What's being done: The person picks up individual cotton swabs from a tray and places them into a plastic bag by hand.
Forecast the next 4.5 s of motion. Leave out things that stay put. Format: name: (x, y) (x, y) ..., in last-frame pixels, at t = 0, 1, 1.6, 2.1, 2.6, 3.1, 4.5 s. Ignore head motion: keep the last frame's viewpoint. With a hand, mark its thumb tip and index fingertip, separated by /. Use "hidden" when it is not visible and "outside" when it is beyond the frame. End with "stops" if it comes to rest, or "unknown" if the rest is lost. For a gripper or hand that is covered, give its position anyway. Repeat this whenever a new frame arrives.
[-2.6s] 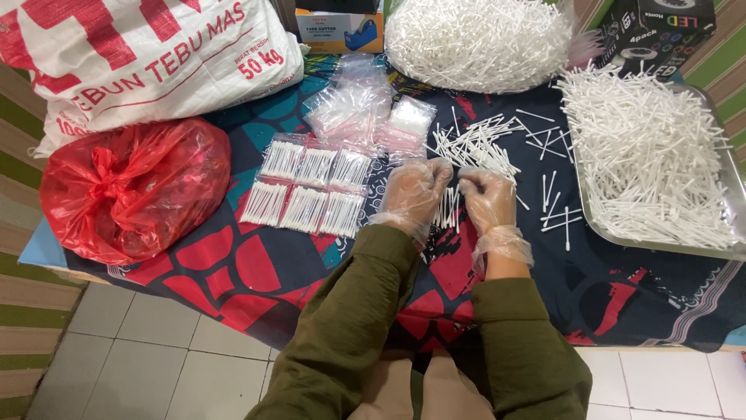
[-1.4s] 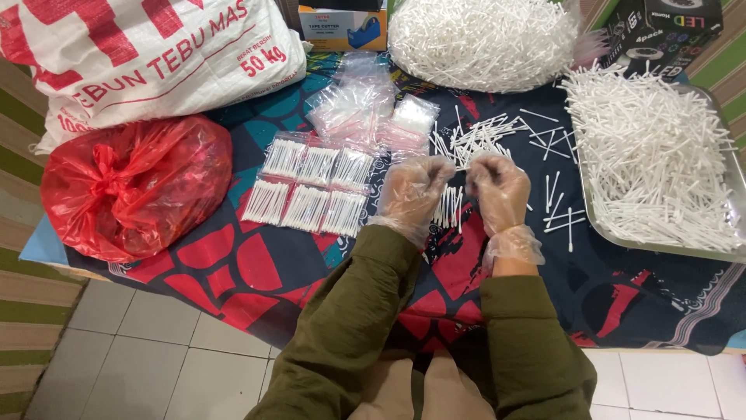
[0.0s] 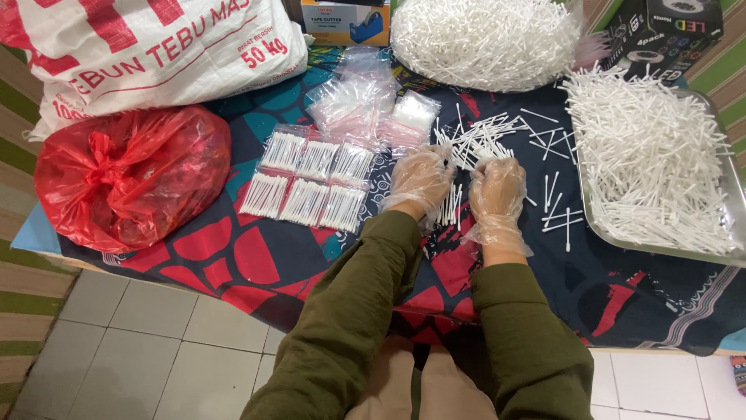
white cotton swab: hidden (465, 171) (455, 185) hidden hidden hidden hidden
left hand: (459, 167)/(441, 151) (461, 174)/(453, 184) (459, 166)/(447, 176) (465, 170)/(449, 177) (451, 155)/(445, 164) (462, 165)/(453, 171) (462, 173)/(458, 178)
right hand: (477, 172)/(480, 172) (476, 159)/(483, 157) (455, 179)/(460, 172) (458, 167)/(464, 171) (455, 173)/(454, 168) (485, 157)/(487, 155) (485, 157)/(483, 159)

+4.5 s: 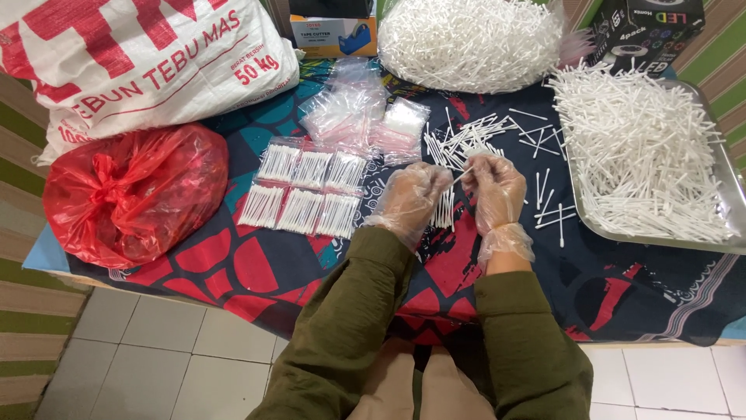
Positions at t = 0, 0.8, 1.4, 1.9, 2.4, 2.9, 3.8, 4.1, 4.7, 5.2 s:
white cotton swab: hidden hidden (440, 160) (425, 174) hidden hidden hidden hidden hidden hidden
white cotton swab: hidden hidden hidden hidden hidden hidden (454, 169) (461, 190) (445, 187) hidden
left hand: (450, 176)/(447, 181) (460, 180)/(451, 169) (446, 159)/(440, 161) (421, 152)/(423, 158) (439, 182)/(438, 182) (434, 171)/(435, 178) (442, 169)/(441, 174) (435, 171)/(432, 182) (426, 173)/(420, 180) (404, 159)/(409, 161)
right hand: (472, 159)/(470, 160) (474, 181)/(475, 174) (454, 171)/(454, 167) (448, 172)/(447, 170) (460, 175)/(466, 169) (473, 168)/(475, 170) (469, 160)/(470, 163) (469, 165)/(473, 158) (451, 175)/(441, 168) (463, 173)/(456, 163)

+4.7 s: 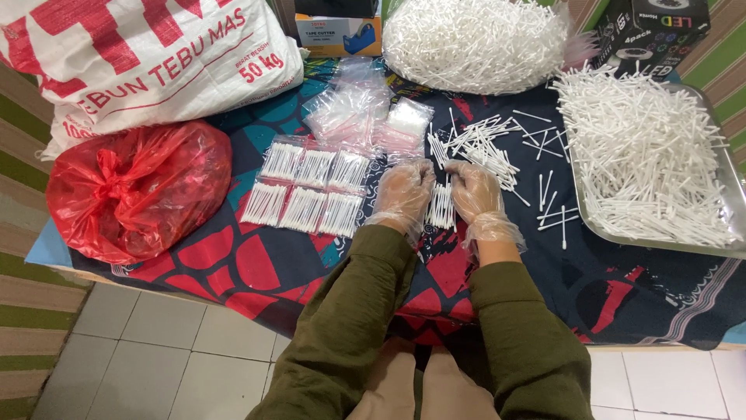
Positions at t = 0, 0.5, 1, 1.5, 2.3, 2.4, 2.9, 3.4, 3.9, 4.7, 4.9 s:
small clear zip bag: hidden hidden hidden hidden (405, 141) (408, 144) (409, 142) (406, 135) (451, 146) (460, 147) (463, 146)
left hand: (431, 172)/(424, 180) (409, 158)/(414, 160) (412, 182)/(414, 179) (412, 176)/(410, 174) (412, 180)/(413, 177) (412, 179)/(412, 175) (419, 181)/(406, 171) (423, 176)/(410, 171) (461, 168)/(452, 177) (460, 176)/(447, 188) (459, 187)/(451, 189)
right hand: (456, 175)/(445, 168) (468, 173)/(461, 163) (448, 156)/(441, 150) (408, 149)/(408, 136) (422, 153)/(417, 152) (423, 154)/(418, 153) (413, 159)/(415, 157) (430, 137)/(424, 134) (451, 173)/(442, 166) (453, 168)/(458, 162) (465, 168)/(467, 164)

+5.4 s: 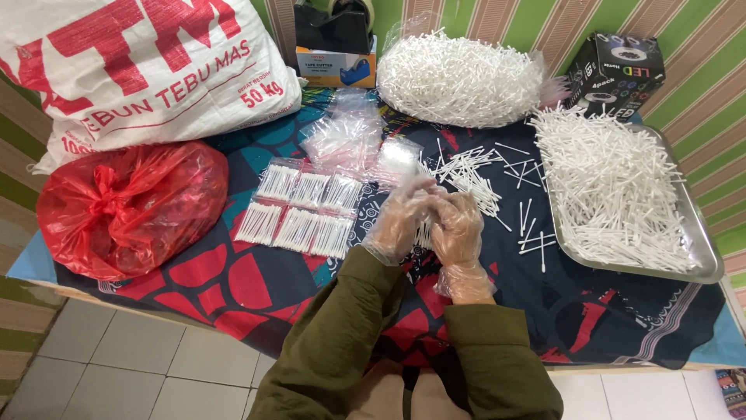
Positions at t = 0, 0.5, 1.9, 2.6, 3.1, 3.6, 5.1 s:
small clear zip bag: (413, 187) (410, 190) (421, 185) (418, 190) (419, 193) (421, 194) (423, 205)
left hand: (429, 198)/(437, 179) (432, 193)/(437, 177) (390, 171)/(395, 170) (423, 209)/(431, 180) (424, 210)/(431, 188) (412, 186)/(436, 191) (447, 215)/(433, 190)
right hand: (430, 202)/(425, 203) (429, 202)/(426, 202) (433, 199)/(434, 200) (410, 213)/(412, 215) (402, 212)/(410, 212) (417, 208)/(417, 214) (439, 196)/(445, 195)

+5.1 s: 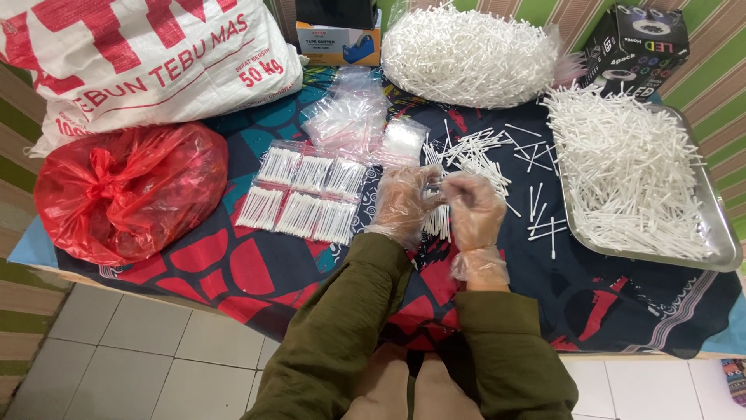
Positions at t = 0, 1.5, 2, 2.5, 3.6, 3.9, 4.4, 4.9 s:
small clear zip bag: (430, 189) (423, 182) (427, 182) (433, 184) (427, 183) (427, 189) (410, 175) (415, 180)
left hand: (455, 199)/(440, 173) (448, 184)/(428, 163) (453, 192)/(433, 168) (451, 188)/(438, 171) (450, 188)/(431, 179) (451, 194)/(438, 180) (441, 178)/(418, 169) (440, 186)/(419, 164)
right hand: (447, 180)/(453, 179) (448, 200)/(456, 196) (474, 178)/(486, 168) (446, 179)/(448, 175) (492, 176)/(504, 173) (463, 176)/(472, 178) (446, 203)/(451, 201) (475, 178)/(487, 169)

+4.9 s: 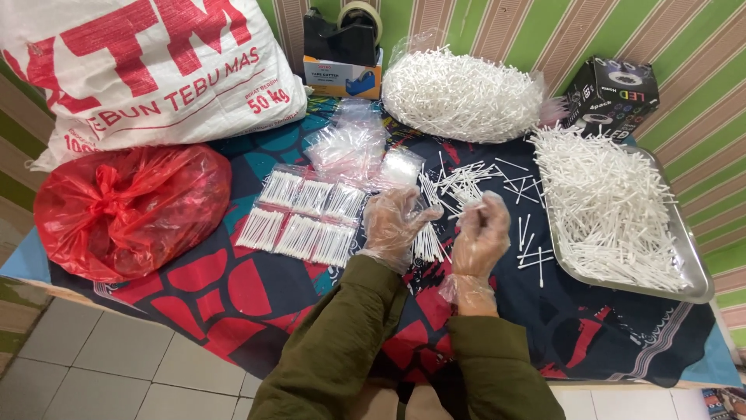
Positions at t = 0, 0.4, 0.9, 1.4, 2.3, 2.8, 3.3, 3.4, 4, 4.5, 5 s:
small clear zip bag: (413, 207) (421, 211) (402, 191) (406, 197) (421, 206) (407, 200) (410, 200) stops
left hand: (437, 213)/(417, 192) (439, 221)/(431, 198) (420, 194)/(395, 182) (432, 201)/(402, 187) (430, 208)/(424, 194) (417, 202)/(405, 183) (427, 202)/(412, 188) stops
right hand: (470, 207)/(482, 199) (437, 210)/(442, 211) (428, 230)/(439, 228) (443, 222)/(443, 222) (445, 204)/(447, 204) (433, 231)/(437, 229) (441, 230)/(439, 222) (438, 232)/(434, 226) (449, 232)/(452, 211) (454, 232)/(452, 211) (446, 229)/(442, 227)

